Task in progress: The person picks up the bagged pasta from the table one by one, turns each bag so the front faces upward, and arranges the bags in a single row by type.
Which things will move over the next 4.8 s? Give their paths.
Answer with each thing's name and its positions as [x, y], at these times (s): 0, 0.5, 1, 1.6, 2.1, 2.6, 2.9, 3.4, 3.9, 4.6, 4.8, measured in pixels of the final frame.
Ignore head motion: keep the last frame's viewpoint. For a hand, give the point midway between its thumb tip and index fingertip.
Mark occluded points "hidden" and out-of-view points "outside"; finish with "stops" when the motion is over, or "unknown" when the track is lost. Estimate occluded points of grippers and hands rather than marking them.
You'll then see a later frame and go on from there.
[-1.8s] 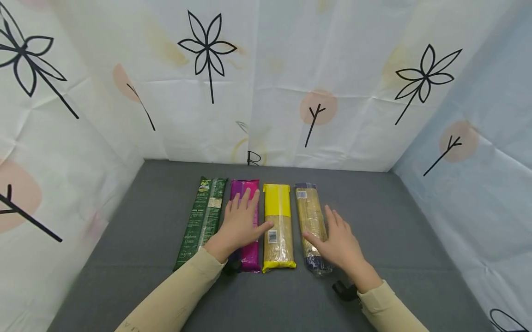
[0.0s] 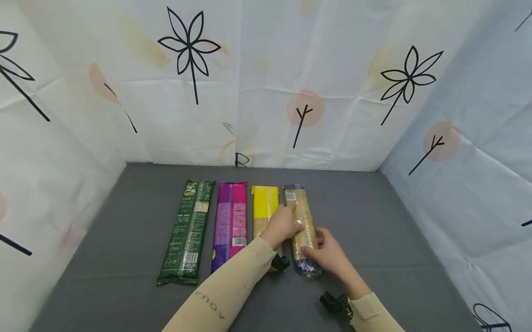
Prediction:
clear spaghetti bag with blue label: [302, 228] [301, 227] [301, 228] [299, 224] [295, 211] [293, 215] [290, 216] [289, 221] [291, 224] [314, 216] [321, 209]
left hand: [299, 215] [299, 215] [299, 215] [297, 209] [293, 203] [288, 202] [287, 203] [285, 204] [285, 207] [310, 227] [320, 229]
right hand: [309, 239] [306, 240] [303, 244] [301, 238] [304, 235] [298, 236] [291, 238] [303, 228] [301, 235] [323, 219] [330, 212]

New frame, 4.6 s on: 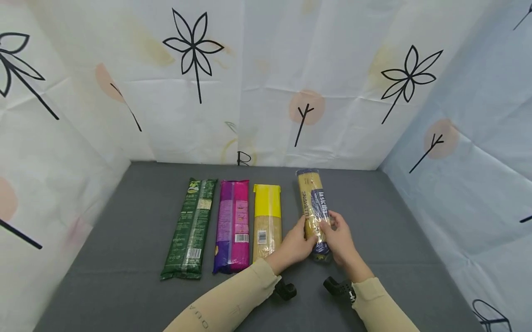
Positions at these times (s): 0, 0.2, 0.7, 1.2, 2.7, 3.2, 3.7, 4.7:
clear spaghetti bag with blue label: [315, 213] [321, 206] stops
left hand: [311, 224] [321, 226] [323, 225] [322, 226] [268, 195] [264, 193] [260, 188] [255, 183]
right hand: [324, 216] [331, 209] [327, 209] [329, 210] [291, 211] [277, 232] [272, 239] [273, 238]

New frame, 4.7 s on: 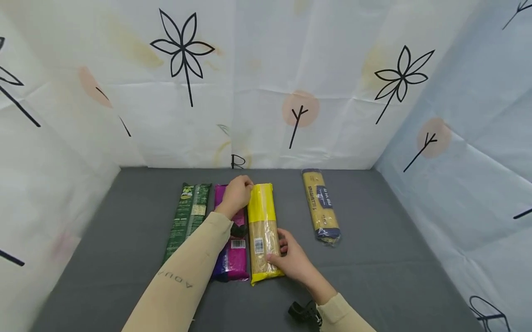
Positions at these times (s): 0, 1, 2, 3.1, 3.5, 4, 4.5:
yellow spaghetti bag: [263, 230] [265, 217] [263, 204] [258, 206] [254, 210] [257, 216] [258, 218]
left hand: [250, 186] [243, 177] [244, 177] [236, 176] [234, 177] [239, 180] [244, 187]
right hand: [270, 243] [273, 227] [273, 222] [266, 229] [266, 232] stops

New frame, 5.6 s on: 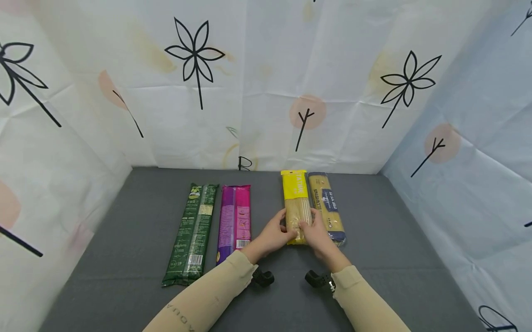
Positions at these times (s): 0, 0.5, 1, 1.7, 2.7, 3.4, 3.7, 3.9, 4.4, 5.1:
left hand: [292, 222] [292, 224] [291, 225] [291, 223] [285, 220] [245, 195] [236, 195] [235, 195] [232, 191] [234, 187]
right hand: [303, 216] [302, 214] [300, 220] [299, 217] [299, 213] [269, 215] [258, 221] [254, 223] [246, 229] [241, 238]

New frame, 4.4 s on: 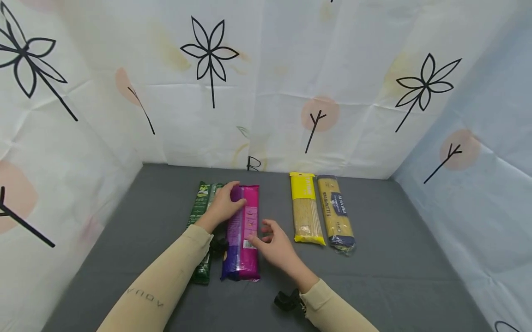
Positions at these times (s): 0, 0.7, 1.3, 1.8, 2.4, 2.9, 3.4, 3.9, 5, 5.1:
pink and purple pasta bag: [243, 231] [243, 231] [242, 231] [240, 231] [243, 216] [249, 216] [257, 208] [259, 199] [254, 201] [253, 202]
left hand: [240, 191] [242, 187] [244, 192] [242, 187] [238, 167] [238, 167] [242, 167] [243, 175] [232, 183] [232, 182]
right hand: [254, 230] [248, 238] [248, 240] [246, 244] [248, 234] [257, 232] [265, 221] [268, 217] [259, 223] [258, 225]

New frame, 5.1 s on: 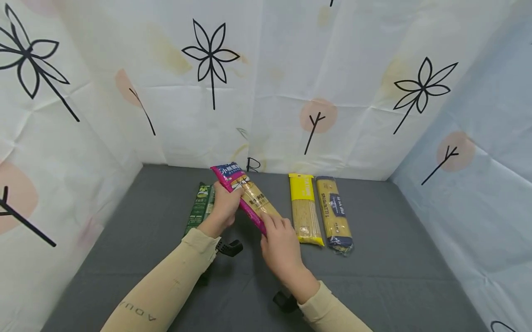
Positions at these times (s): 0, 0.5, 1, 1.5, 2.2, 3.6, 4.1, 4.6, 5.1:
pink and purple pasta bag: [254, 203] [251, 209] [253, 214] [258, 213] [272, 212] stops
left hand: [232, 184] [233, 181] [240, 183] [249, 193] [263, 213] [264, 217] [262, 219] [236, 207] [216, 190]
right hand: [258, 226] [264, 220] [264, 224] [269, 222] [278, 220] [278, 219] [278, 217] [261, 213] [237, 222]

